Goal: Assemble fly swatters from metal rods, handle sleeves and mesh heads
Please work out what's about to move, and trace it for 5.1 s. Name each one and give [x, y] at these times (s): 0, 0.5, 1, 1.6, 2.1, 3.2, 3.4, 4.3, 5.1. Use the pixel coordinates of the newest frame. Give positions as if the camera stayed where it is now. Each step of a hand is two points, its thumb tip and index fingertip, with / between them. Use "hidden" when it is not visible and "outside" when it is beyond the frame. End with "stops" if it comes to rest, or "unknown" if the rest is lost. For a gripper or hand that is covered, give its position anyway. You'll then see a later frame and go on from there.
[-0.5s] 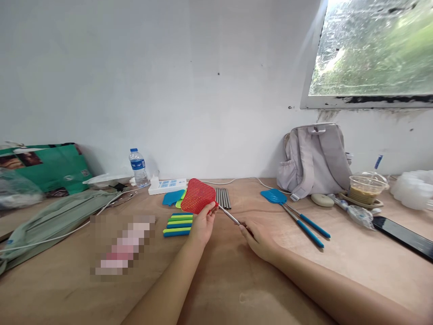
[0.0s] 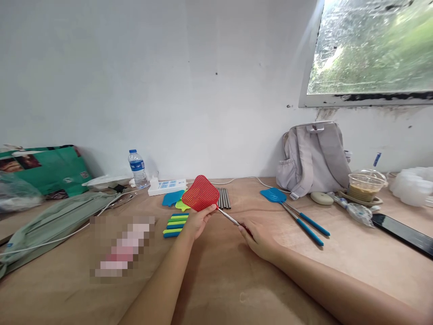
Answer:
red mesh swatter head: [201, 193] [205, 195] [204, 197] [209, 193] [215, 188] [217, 186] [220, 184] [258, 179] [275, 192]
metal rod with red handle: [236, 223] [239, 223] [239, 223] [241, 220] [245, 216] [245, 215] [246, 214] [285, 198] [305, 214]
blue handle sleeve: [180, 215] [180, 215] [180, 215] [180, 215] [180, 215] [180, 215] [180, 215] [180, 215] [190, 214]
left hand: [214, 206]/[211, 201] [220, 208]/[217, 204] [221, 208]/[218, 207] [212, 204]/[217, 210] [185, 205]/[188, 207] [185, 214]/[189, 216] [187, 214]/[191, 216] [188, 218]/[191, 215] [185, 216]/[191, 215]
right hand: [240, 228]/[236, 230] [242, 228]/[238, 228] [240, 233]/[237, 228] [244, 228]/[241, 224] [246, 225]/[242, 217] [247, 222]/[244, 217] [248, 220]/[245, 216] [288, 204]/[285, 199] [281, 207]/[276, 204]

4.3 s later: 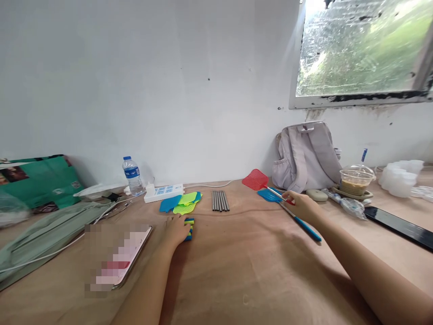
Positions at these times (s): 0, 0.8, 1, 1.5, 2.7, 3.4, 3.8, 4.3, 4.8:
red mesh swatter head: [255, 180] [271, 192] stops
metal rod with red handle: [281, 197] [301, 211] [307, 214] stops
blue handle sleeve: [189, 219] [188, 218] [189, 216] [184, 209] [193, 209] [242, 237] [241, 238] stops
metal rod: hidden hidden [228, 201] [226, 201] hidden [263, 203] [261, 203] [245, 200] [242, 206]
left hand: [187, 224]/[189, 220] [183, 221]/[189, 220] [183, 221]/[190, 217] [186, 212]/[187, 206] [195, 209]/[192, 204] [243, 242]/[248, 229] [244, 243]/[247, 227] [243, 241]/[247, 228] [214, 223]/[218, 227]
right hand: [285, 203]/[282, 198] [278, 206]/[274, 203] [253, 224]/[245, 215] [231, 214]/[227, 209] unknown

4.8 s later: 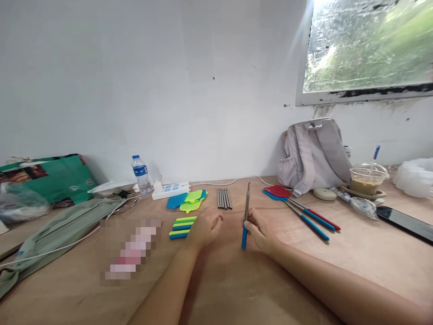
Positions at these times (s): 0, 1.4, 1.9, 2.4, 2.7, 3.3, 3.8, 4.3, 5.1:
metal rod: [247, 203] [244, 202] [243, 205] [239, 205] [242, 201] [245, 201] [246, 203] [245, 204] [242, 235]
blue mesh swatter head: [175, 201] [175, 201] [175, 201] [176, 200] [177, 199] [178, 199] [179, 198] [175, 190] [204, 190]
left hand: [219, 219]/[223, 223] [176, 206]/[173, 205] unknown
right hand: [245, 223]/[245, 224] [243, 227]/[237, 215] [242, 228]/[236, 223] [239, 229]/[235, 227] [241, 224]/[237, 222] [242, 224]/[238, 221] [243, 226]/[239, 224] [243, 226]/[237, 205] [244, 249]/[237, 247]

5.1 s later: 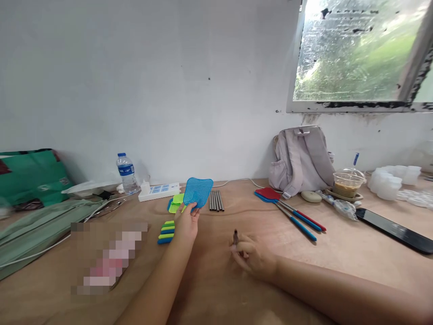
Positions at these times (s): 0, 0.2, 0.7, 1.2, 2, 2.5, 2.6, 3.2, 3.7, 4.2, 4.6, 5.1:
metal rod: [235, 238] [230, 261] [228, 222] [226, 222] [226, 225] [226, 224] [225, 224] [229, 227] stops
blue mesh swatter head: [198, 192] [194, 197] [197, 202] [196, 203] [194, 201] [195, 203] [195, 203] [198, 202] stops
left hand: [196, 204]/[188, 197] [203, 202]/[198, 202] [209, 204]/[207, 205] [208, 205]/[205, 207] [210, 208]/[203, 207] [211, 208]/[204, 209] [211, 209]/[204, 209] [214, 211]/[209, 212] [216, 211]/[209, 218] [221, 212]/[209, 221] stops
right hand: [236, 253]/[230, 251] [238, 264]/[230, 269] [249, 247]/[232, 233] [248, 248]/[228, 233] [248, 248]/[229, 235] [247, 248]/[229, 236] [246, 248]/[229, 235] [246, 244]/[238, 233] [241, 239]/[241, 235] stops

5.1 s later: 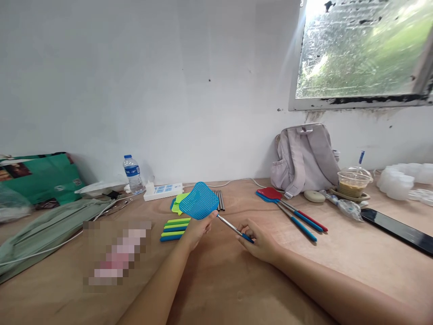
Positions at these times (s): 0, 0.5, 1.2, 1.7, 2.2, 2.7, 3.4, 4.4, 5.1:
blue handle sleeve: [248, 238] [286, 205] [307, 215] [312, 222] stops
metal rod: [229, 225] [271, 199] [289, 203] stops
blue mesh swatter head: [199, 200] [249, 187] [271, 190] stops
blue handle sleeve: [171, 238] [171, 238] [171, 238] [171, 238] [183, 237] [186, 237] stops
metal rod: hidden [223, 200] [223, 200] [223, 200] [222, 201] [228, 202] [235, 196] [238, 193] [248, 203]
left hand: [218, 212]/[207, 221] [192, 214]/[195, 210] [180, 224]/[186, 218] [177, 218]/[184, 218] [178, 239]/[186, 234] [179, 242]/[187, 237] [179, 240]/[187, 236] [182, 243]/[187, 238] [182, 242]/[189, 239]
right hand: [239, 238]/[240, 234] [278, 206]/[277, 203] [297, 205]/[293, 204] [228, 219]/[225, 213] [224, 213]/[223, 210] [231, 209]/[233, 210] [237, 203]/[238, 208] [239, 198]/[238, 205] [242, 208]/[245, 217]

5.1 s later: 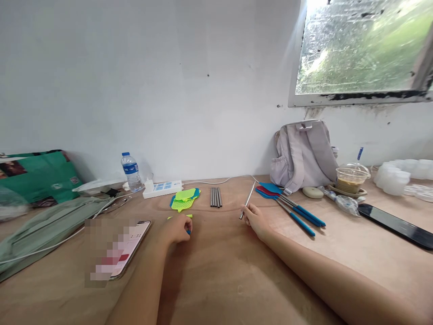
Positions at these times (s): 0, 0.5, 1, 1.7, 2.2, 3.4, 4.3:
blue handle sleeve: [189, 232] [189, 228] [199, 220] [236, 230] stops
metal rod: [248, 200] [248, 201] [249, 200] [253, 193] [241, 191] [239, 199] [237, 202]
left hand: [182, 238]/[189, 236] [184, 234]/[191, 232] [199, 226]/[206, 222] [240, 228]/[238, 215] [242, 234]/[241, 233] [223, 223]/[229, 221] [183, 203]/[188, 200]
right hand: [242, 204]/[244, 214] [241, 207]/[244, 213] [240, 206]/[244, 213] [242, 208]/[241, 213] [236, 212]/[241, 220] [237, 212]/[245, 219] [234, 219]/[240, 223]

